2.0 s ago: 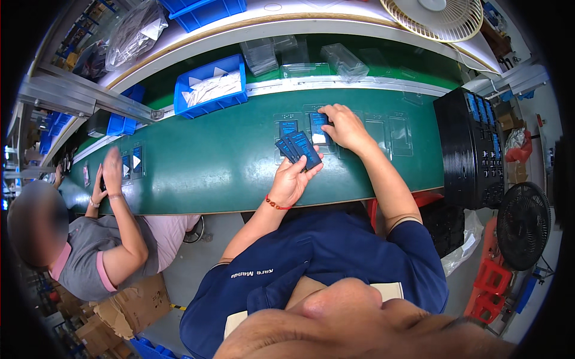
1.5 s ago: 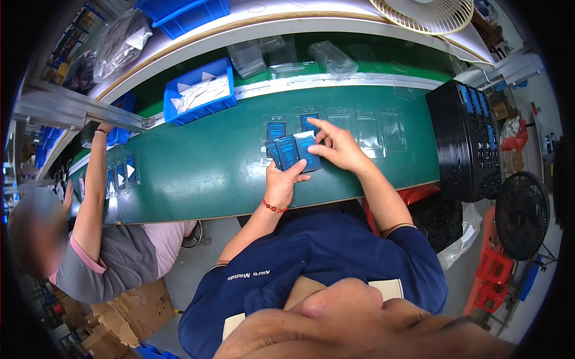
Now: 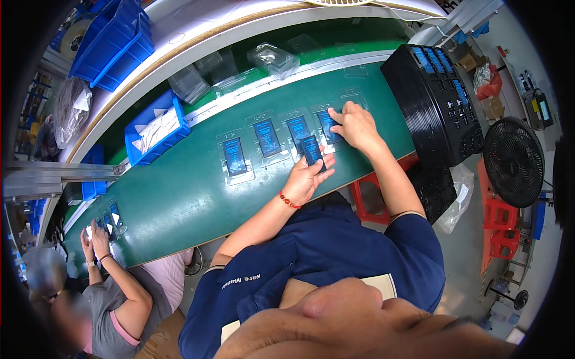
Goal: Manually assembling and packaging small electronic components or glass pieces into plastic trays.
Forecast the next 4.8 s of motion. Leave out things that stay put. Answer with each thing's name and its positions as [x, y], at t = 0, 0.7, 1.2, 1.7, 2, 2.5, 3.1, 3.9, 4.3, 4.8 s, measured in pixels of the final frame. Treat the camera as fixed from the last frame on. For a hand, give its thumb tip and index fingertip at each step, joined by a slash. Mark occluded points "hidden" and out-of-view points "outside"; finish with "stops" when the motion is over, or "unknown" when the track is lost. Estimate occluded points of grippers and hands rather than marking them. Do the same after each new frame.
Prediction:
blue phone battery: [329, 127] [272, 148] stops
blue phone battery: [312, 153] [365, 109] [349, 113] [345, 110] [338, 113] [325, 118] [307, 127] stops
bunch of white triangular pieces: hidden hidden hidden hidden hidden hidden hidden [141, 131] [136, 129] [184, 154]
left hand: [322, 159]/[323, 148] [327, 164]/[320, 128] unknown
right hand: [334, 130]/[331, 110] [359, 103]/[362, 95] [349, 112]/[349, 100] [347, 103]/[338, 89] [345, 103]/[334, 89] [316, 114]/[304, 99] [301, 170]/[296, 138] [302, 169]/[296, 137] [302, 170]/[296, 138] [230, 153]/[228, 130]

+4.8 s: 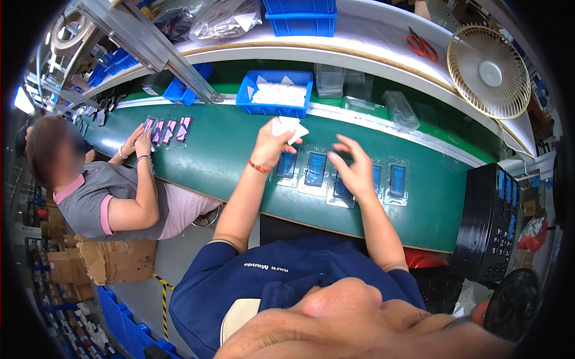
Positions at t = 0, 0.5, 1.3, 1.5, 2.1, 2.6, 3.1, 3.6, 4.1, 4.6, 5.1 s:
blue phone battery: [287, 164] [287, 164] [287, 164] [287, 164] [287, 164] [281, 158] [231, 142] [199, 138] stops
blue phone battery: [315, 169] [315, 169] [315, 169] [315, 169] [315, 169] [315, 161] [253, 147] [218, 141] stops
blue phone battery: [341, 187] [341, 187] [341, 187] [341, 187] [341, 187] [341, 187] [276, 156] [239, 148] stops
blue phone battery: [376, 177] [376, 177] [376, 177] [376, 177] [376, 177] [376, 177] [304, 154] [282, 150] [264, 148] stops
blue phone battery: [397, 180] [397, 180] [397, 180] [397, 180] [397, 180] [395, 175] [333, 155] [291, 151] stops
bunch of white triangular pieces: [289, 128] [262, 159] [308, 164] [326, 171] [350, 189] hidden hidden hidden hidden hidden hidden
clear plastic tray: hidden hidden hidden hidden hidden hidden hidden hidden [418, 111] [380, 158] [414, 180]
left hand: [293, 129]/[291, 120] [268, 158]/[266, 156] [314, 167]/[316, 156] [329, 174]/[332, 160] [355, 194]/[354, 155] [335, 189]/[326, 160] [266, 165]/[258, 141] [291, 158]/[287, 135] [377, 172]/[379, 171] [372, 156]/[370, 157] [377, 162]/[375, 167]
right hand: [330, 157]/[340, 138] [286, 157]/[287, 155] [343, 177]/[345, 171] [345, 183]/[351, 172] [358, 191]/[363, 180] [379, 207]/[391, 178] [305, 191]/[307, 160] [388, 122]/[409, 105] [409, 121]/[429, 108] [367, 179]/[386, 155] [403, 193]/[419, 186]

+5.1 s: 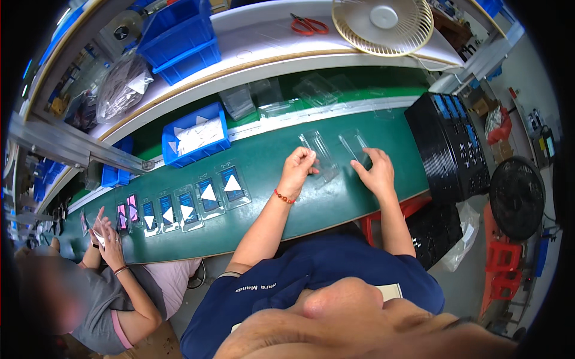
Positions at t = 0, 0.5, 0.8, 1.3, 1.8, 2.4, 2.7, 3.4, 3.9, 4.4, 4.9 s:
clear plastic tray: [356, 148] [369, 158] [369, 158] [369, 158] [371, 179] [364, 158] [330, 154] stops
clear plastic tray: [319, 156] [319, 162] [329, 154] [345, 154] [345, 154] [345, 154] [316, 148] [303, 158] stops
clear plastic tray: hidden hidden [317, 174] [320, 162] [314, 158] [314, 158] [291, 155] [274, 169] stops
clear plastic tray: [383, 115] [383, 115] [383, 115] [394, 121] [392, 139] [383, 144] [359, 139] [350, 140] stops
blue phone battery: hidden hidden hidden hidden hidden hidden hidden [468, 130] [472, 111] [455, 100] [445, 98]
left hand: [314, 152]/[314, 157] [307, 160]/[307, 164] [295, 154]/[297, 158] [299, 162]/[291, 153] [347, 202]/[355, 181] [355, 176]/[353, 161] [319, 177]/[304, 154] [301, 177]/[293, 164] [294, 177]/[294, 171] [289, 175]/[290, 170] [289, 176]/[290, 171]
right hand: [353, 165]/[364, 150] [313, 170]/[313, 152] [322, 164]/[329, 147] [388, 131]/[391, 123] [381, 160]/[390, 143] [361, 169]/[373, 146] [345, 174]/[349, 150] [468, 135]/[471, 129] [469, 117]/[474, 113] [455, 105]/[461, 100] [445, 103]/[453, 99]

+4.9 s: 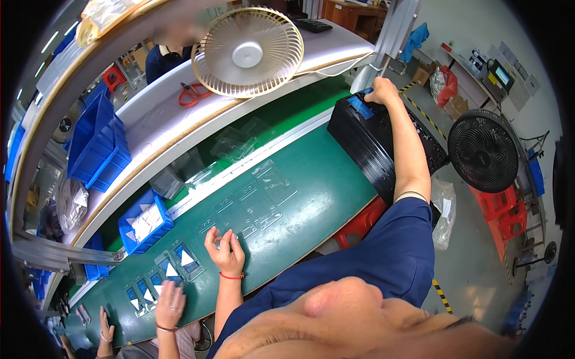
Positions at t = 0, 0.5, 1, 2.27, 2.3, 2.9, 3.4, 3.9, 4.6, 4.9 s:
blue phone battery: hidden hidden hidden [195, 281] [195, 280] [195, 278] [222, 228] [221, 232] [216, 232] [216, 232]
blue phone battery: hidden hidden hidden [213, 263] [213, 263] [216, 263] [240, 239] [240, 237] [263, 200] [260, 203]
blue phone battery: [367, 92] [352, 96] [250, 220] [177, 292] [178, 292] [180, 290] [201, 266] [205, 263] [242, 242] [242, 241]
left hand: [231, 236]/[230, 232] [232, 235]/[231, 232] [282, 230]/[266, 204] [226, 267]/[217, 255] [226, 267]/[218, 255] [230, 264]/[220, 253] [244, 246]/[240, 233] [247, 245]/[240, 233] [271, 233]/[270, 223] [272, 233]/[271, 224]
right hand: [368, 98]/[376, 89] [354, 105]/[360, 93] [275, 200]/[272, 185] [222, 230]/[210, 222] [221, 230]/[209, 223] [222, 247]/[204, 227] [242, 212]/[234, 197] [241, 218]/[234, 206] [261, 203]/[257, 187] [260, 207]/[256, 193]

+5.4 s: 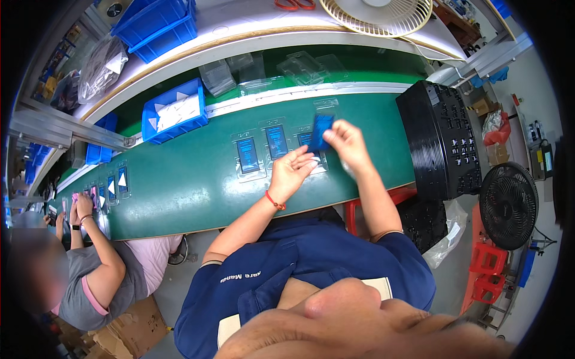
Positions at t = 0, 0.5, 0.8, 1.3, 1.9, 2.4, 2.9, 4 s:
bunch of white triangular pieces: hidden hidden hidden hidden hidden [178, 103] [175, 169] [190, 181]
blue phone battery: [321, 133] [327, 131] [325, 135] [283, 149] [209, 179] stops
left hand: [315, 164]/[311, 148] [312, 166]/[296, 139] [308, 164]/[292, 137] [281, 172]/[262, 147] [241, 176]/[221, 154] [240, 173]/[219, 154] [173, 171]/[176, 164] [192, 181]/[187, 177]
right hand: [324, 134]/[327, 133] [334, 136]/[330, 121] [327, 145]/[332, 128] [288, 181]/[280, 146] [186, 115]/[186, 104] [183, 106]/[184, 98] [192, 150]/[187, 147] [207, 169]/[202, 164]

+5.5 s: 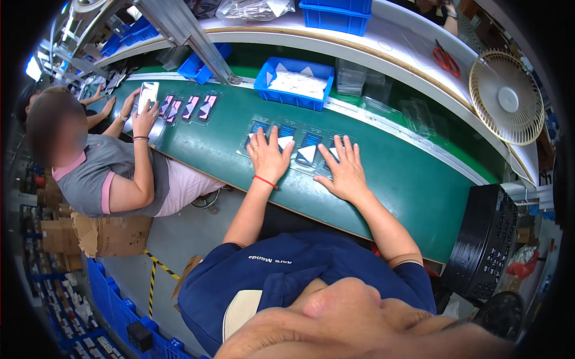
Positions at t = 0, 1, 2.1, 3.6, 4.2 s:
clear plastic tray: [285, 139] [242, 123] stops
clear plastic tray: [256, 136] [220, 121] stops
clear plastic tray: [334, 157] [288, 139] stops
blue phone battery: [257, 133] [220, 120] stops
blue phone battery: [285, 137] [242, 122] stops
blue phone battery: [332, 157] [289, 138] stops
black plastic compartment tray: [497, 242] [500, 250] [418, 309] [434, 302] [434, 302]
clear plastic tray: hidden hidden hidden [417, 124] [395, 168]
left hand: [290, 142]/[272, 127] [383, 216]/[390, 208] [381, 202]/[388, 197] [386, 206]/[389, 203] [388, 166]/[389, 162]
right hand: [315, 178]/[321, 145] [478, 246]/[489, 237] [428, 285]/[426, 287] [411, 139]/[422, 133] [379, 189]/[400, 178]

